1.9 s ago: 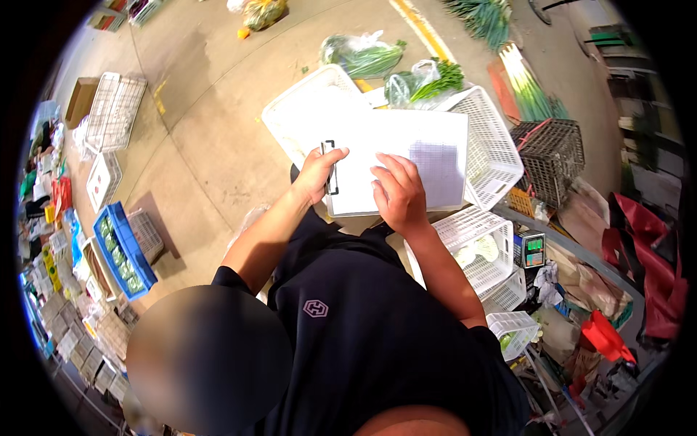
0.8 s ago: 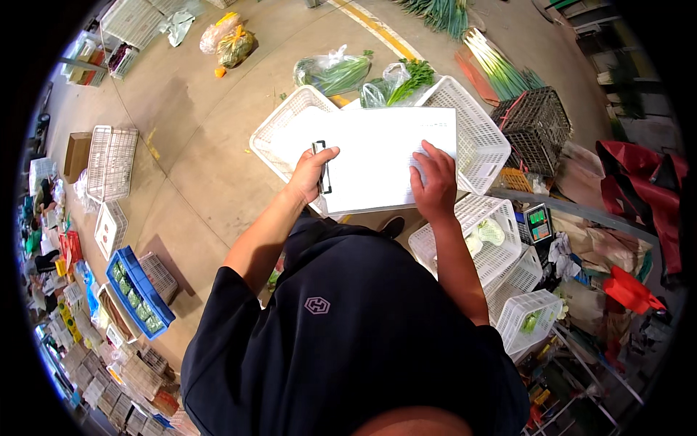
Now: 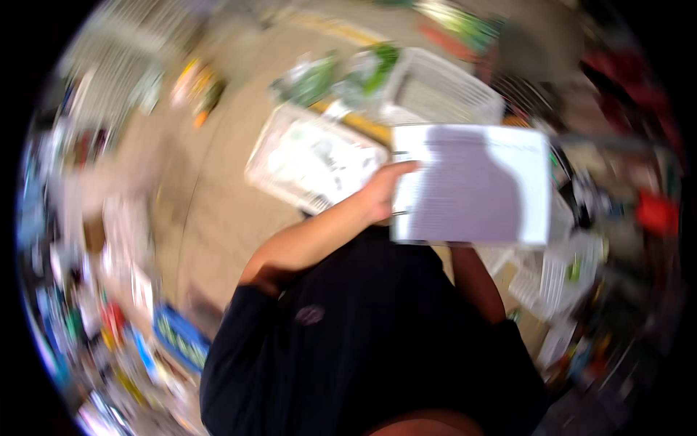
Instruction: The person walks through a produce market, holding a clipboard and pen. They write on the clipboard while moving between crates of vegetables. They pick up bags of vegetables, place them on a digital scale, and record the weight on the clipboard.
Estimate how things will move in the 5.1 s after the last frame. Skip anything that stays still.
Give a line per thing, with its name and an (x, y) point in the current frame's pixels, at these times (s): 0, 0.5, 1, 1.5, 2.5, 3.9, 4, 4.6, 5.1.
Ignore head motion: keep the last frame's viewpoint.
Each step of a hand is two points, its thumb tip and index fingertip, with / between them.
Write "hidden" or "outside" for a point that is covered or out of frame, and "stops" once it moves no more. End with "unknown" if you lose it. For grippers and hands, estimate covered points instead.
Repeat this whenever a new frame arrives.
clipboard with printed form: (470, 184) (406, 154) (419, 154) (436, 180) (439, 180) (442, 183) (447, 183) (440, 184) (441, 183)
black pen: hidden (460, 202) (519, 241) (506, 223) (485, 207) (490, 212) (491, 216) hidden hidden
left hand: (418, 167)/(428, 171) (349, 139)/(356, 136) (359, 139)/(360, 132) (380, 157)/(388, 152) (384, 167)/(389, 156) (385, 173)/(390, 160) stops
right hand: (425, 198)/(431, 185) (460, 194)/(458, 193) (526, 234)/(524, 205) (495, 203)/(497, 189) (469, 184)/(467, 170) (472, 190)/(471, 179) (476, 189)/(474, 178) unknown

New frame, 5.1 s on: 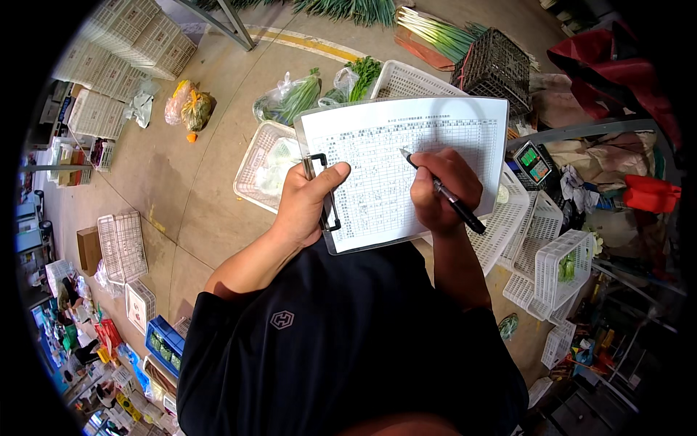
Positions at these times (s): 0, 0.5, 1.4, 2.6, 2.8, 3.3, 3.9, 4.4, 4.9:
clipboard with printed form: (402, 172) (402, 171) (402, 170) (401, 168) (401, 168) (404, 167) (160, 203) (139, 259) (133, 272)
black pen: hidden hidden (445, 187) (444, 184) (446, 184) (454, 183) (457, 165) (323, 164) (298, 130)

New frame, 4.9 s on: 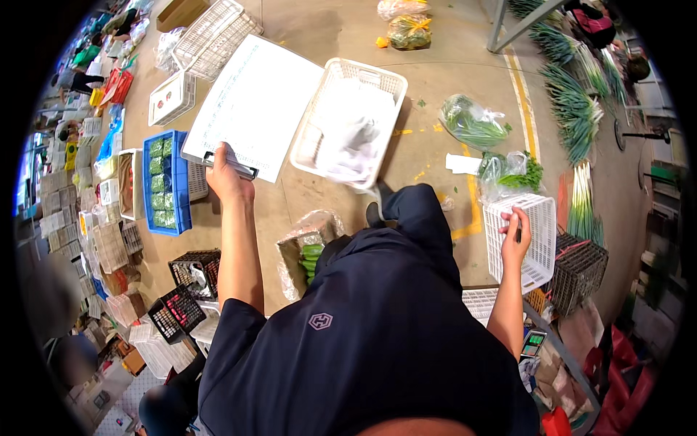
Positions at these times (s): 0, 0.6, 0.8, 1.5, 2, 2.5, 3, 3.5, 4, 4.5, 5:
clipboard with printed form: (253, 108) (225, 88) (244, 74) outside outside outside hidden hidden hidden hidden hidden
black pen: (518, 229) (508, 77) (478, 12) outside outside hidden hidden hidden hidden hidden hidden
left hand: (223, 143)/(220, 136) (207, 118)/(205, 120) (228, 96)/(226, 101) outside outside outside unknown
right hand: (514, 216)/(512, 209) (495, 68)/(492, 68) (464, 6)/(461, 9) outside outside unknown

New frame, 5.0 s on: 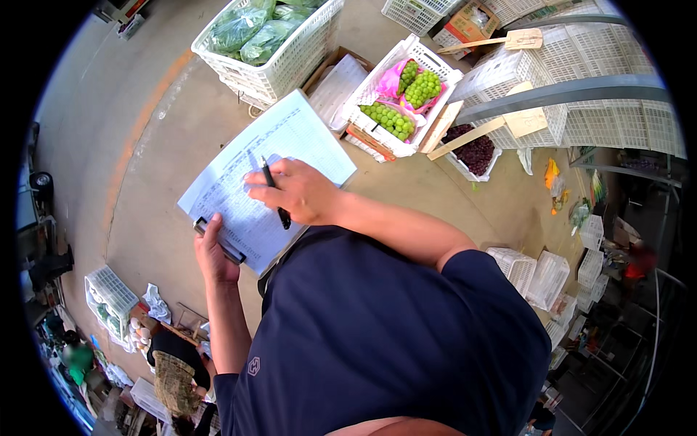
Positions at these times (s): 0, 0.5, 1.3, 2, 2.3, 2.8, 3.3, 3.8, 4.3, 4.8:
clipboard with printed form: (267, 181) (255, 178) (243, 199) (270, 217) (297, 211) (400, 202) (423, 217) (427, 222) (425, 218) (438, 217)
black pen: (274, 193) (267, 188) (251, 198) (269, 210) (297, 201) (419, 192) (447, 212) (447, 216) (446, 213) (455, 215)
left hand: (217, 217)/(218, 206) (212, 207)/(214, 199) (211, 229)/(216, 221) (234, 241)/(239, 233) (255, 230)/(262, 224) (366, 190)/(367, 192) (404, 195)/(402, 201) (409, 200)/(407, 204) (405, 198)/(403, 202) (418, 198)/(416, 202)
right hand: (275, 201)/(257, 197) (265, 192)/(245, 186) (252, 206)/(230, 204) (273, 221)/(252, 214) (299, 213)/(282, 205) (412, 202)/(409, 183) (440, 218)/(443, 203) (440, 222)/(443, 206) (438, 219)/(442, 203) (449, 219)/(451, 205)

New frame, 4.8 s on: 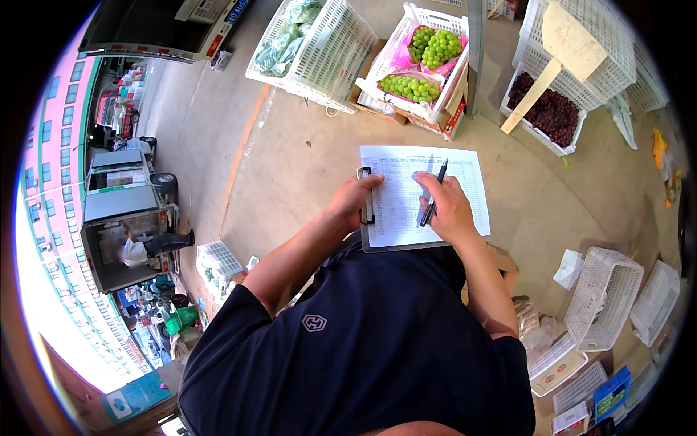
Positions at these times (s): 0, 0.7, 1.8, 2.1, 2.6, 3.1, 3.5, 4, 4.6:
clipboard with printed form: (421, 197) (389, 187) (245, 201) (217, 186) (185, 157) (177, 109) (185, 79) (193, 54) (200, 54)
black pen: (433, 194) (402, 185) (238, 197) (206, 183) (170, 157) (170, 106) (181, 75) (196, 52) (202, 53)
left hand: (380, 176)/(389, 181) (353, 178)/(365, 178) (231, 210)/(239, 206) (204, 199)/(210, 196) (171, 177)/(176, 173) (165, 118)/(170, 117) (176, 84)/(180, 84) (191, 53)/(194, 54) (200, 52)/(202, 54)
right hand: (427, 199)/(421, 181) (400, 194)/(386, 175) (242, 201)/(230, 198) (209, 186)/(200, 185) (172, 158)/(167, 159) (171, 108)/(167, 108) (182, 77)/(179, 76) (196, 55)/(195, 51) (200, 57)/(202, 52)

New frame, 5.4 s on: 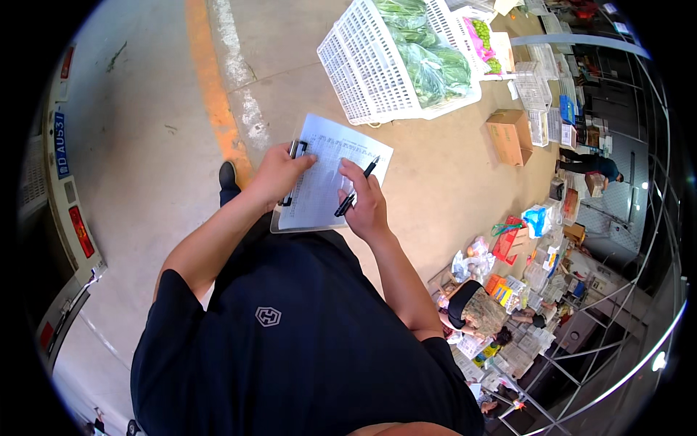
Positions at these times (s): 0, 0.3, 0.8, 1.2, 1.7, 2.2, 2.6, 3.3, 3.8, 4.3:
clipboard with printed form: (327, 177) (267, 190) (231, 226) (222, 220) (217, 212) (318, 192) (453, 223) (545, 188) (557, 126) (561, 83)
black pen: (357, 186) (290, 191) (231, 213) (223, 207) (230, 203) (335, 198) (460, 237) (551, 199) (563, 150) hidden
left hand: (313, 158)/(315, 160) (249, 180)/(255, 182) (210, 230)/(219, 230) (201, 223)/(210, 224) (195, 207)/(203, 206) (303, 164)/(305, 167) (455, 200)/(450, 200) (549, 170)/(545, 169) (556, 111)/(552, 108) (561, 70)/(557, 68)
right hand: (343, 194)/(342, 171) (285, 202)/(273, 183) (234, 220)/(222, 213) (226, 216)/(215, 207) (230, 214)/(220, 200) (325, 204)/(329, 183) (452, 237)/(466, 227) (546, 197)/(556, 193) (563, 145)/(567, 142) (492, 189)/(487, 186)

